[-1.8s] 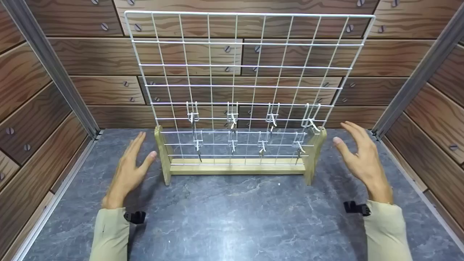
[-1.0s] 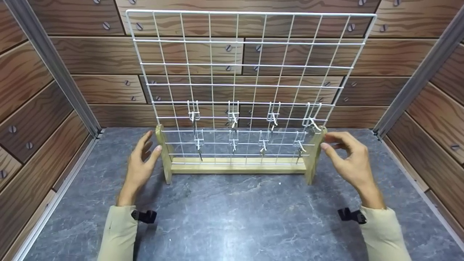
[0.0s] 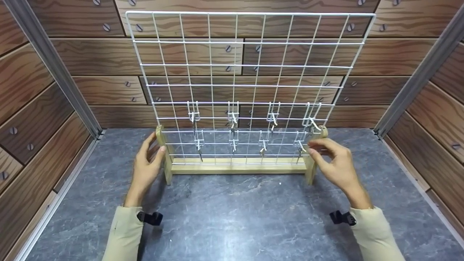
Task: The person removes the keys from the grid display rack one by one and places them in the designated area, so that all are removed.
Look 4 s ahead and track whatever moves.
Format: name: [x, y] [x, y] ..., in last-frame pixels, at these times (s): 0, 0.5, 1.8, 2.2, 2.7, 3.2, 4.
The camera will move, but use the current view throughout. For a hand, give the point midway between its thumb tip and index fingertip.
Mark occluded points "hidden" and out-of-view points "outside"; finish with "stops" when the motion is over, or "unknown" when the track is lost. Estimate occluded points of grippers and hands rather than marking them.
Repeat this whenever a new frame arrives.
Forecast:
silver key with ring: [299, 154] [299, 154] [300, 154] [301, 155] [303, 157] [304, 162] [278, 178]
left hand: [169, 143] [171, 143] [172, 145] [173, 147] [175, 153] [176, 155] [176, 158]
right hand: [313, 151] [309, 152] [308, 154] [308, 153] [310, 153] [311, 157] [284, 172]

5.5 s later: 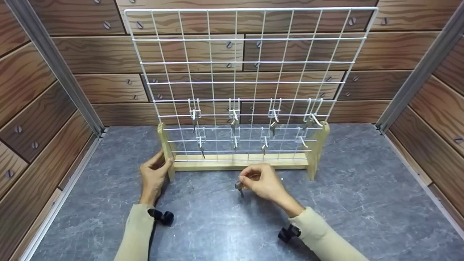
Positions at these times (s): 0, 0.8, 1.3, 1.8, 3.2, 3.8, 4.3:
silver key with ring: [239, 187] [233, 195] [226, 194] [224, 197] [223, 201] stops
right hand: [247, 181] [241, 185] [235, 187] [234, 189] [233, 190] [239, 180] [254, 171]

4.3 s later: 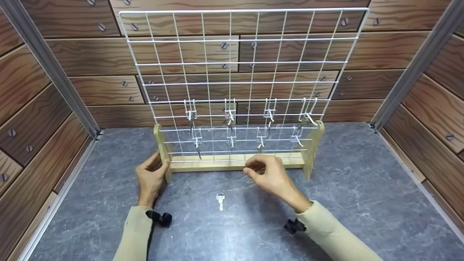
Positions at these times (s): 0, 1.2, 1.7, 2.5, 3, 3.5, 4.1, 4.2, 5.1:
silver key with ring: [260, 149] [260, 149] [261, 150] [262, 150] [262, 152] [260, 155] [254, 163] [253, 164] [240, 184]
right hand: [251, 171] [270, 150] [269, 148] [270, 147] [271, 149] [270, 152] [265, 159] [263, 161] [250, 179]

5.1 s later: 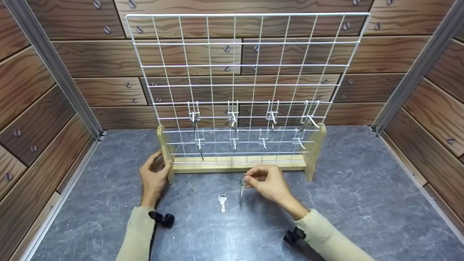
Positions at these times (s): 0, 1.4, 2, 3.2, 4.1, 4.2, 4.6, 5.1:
silver key with ring: [242, 185] [231, 200] stops
right hand: [251, 181] [240, 195] [239, 196] [240, 188] [243, 165] [243, 163] [243, 155] [244, 150]

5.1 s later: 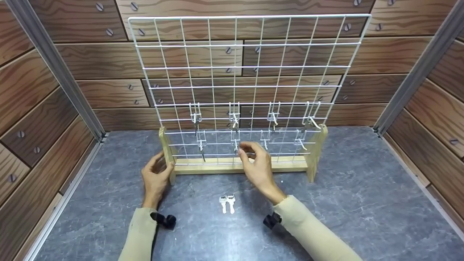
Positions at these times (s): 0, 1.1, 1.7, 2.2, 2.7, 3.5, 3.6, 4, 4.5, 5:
silver key with ring: [235, 153] [236, 152] [237, 153] [238, 153] [236, 156] [234, 160] [233, 160] [234, 164] [237, 173] [239, 183]
right hand: [246, 151] [244, 149] [245, 149] [245, 150] [245, 153] [244, 155] [244, 156] [244, 161] [247, 170] [247, 179]

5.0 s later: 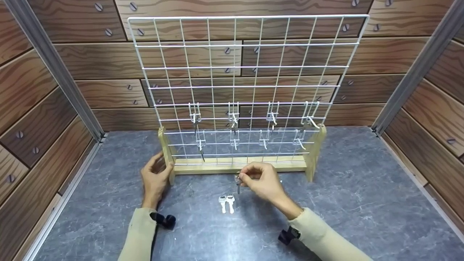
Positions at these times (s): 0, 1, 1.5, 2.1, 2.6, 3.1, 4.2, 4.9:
silver key with ring: [239, 183] [238, 198] [240, 200] stops
right hand: [247, 178] [246, 191] [247, 195] [246, 197] [247, 197] [248, 196] [231, 178] [219, 163]

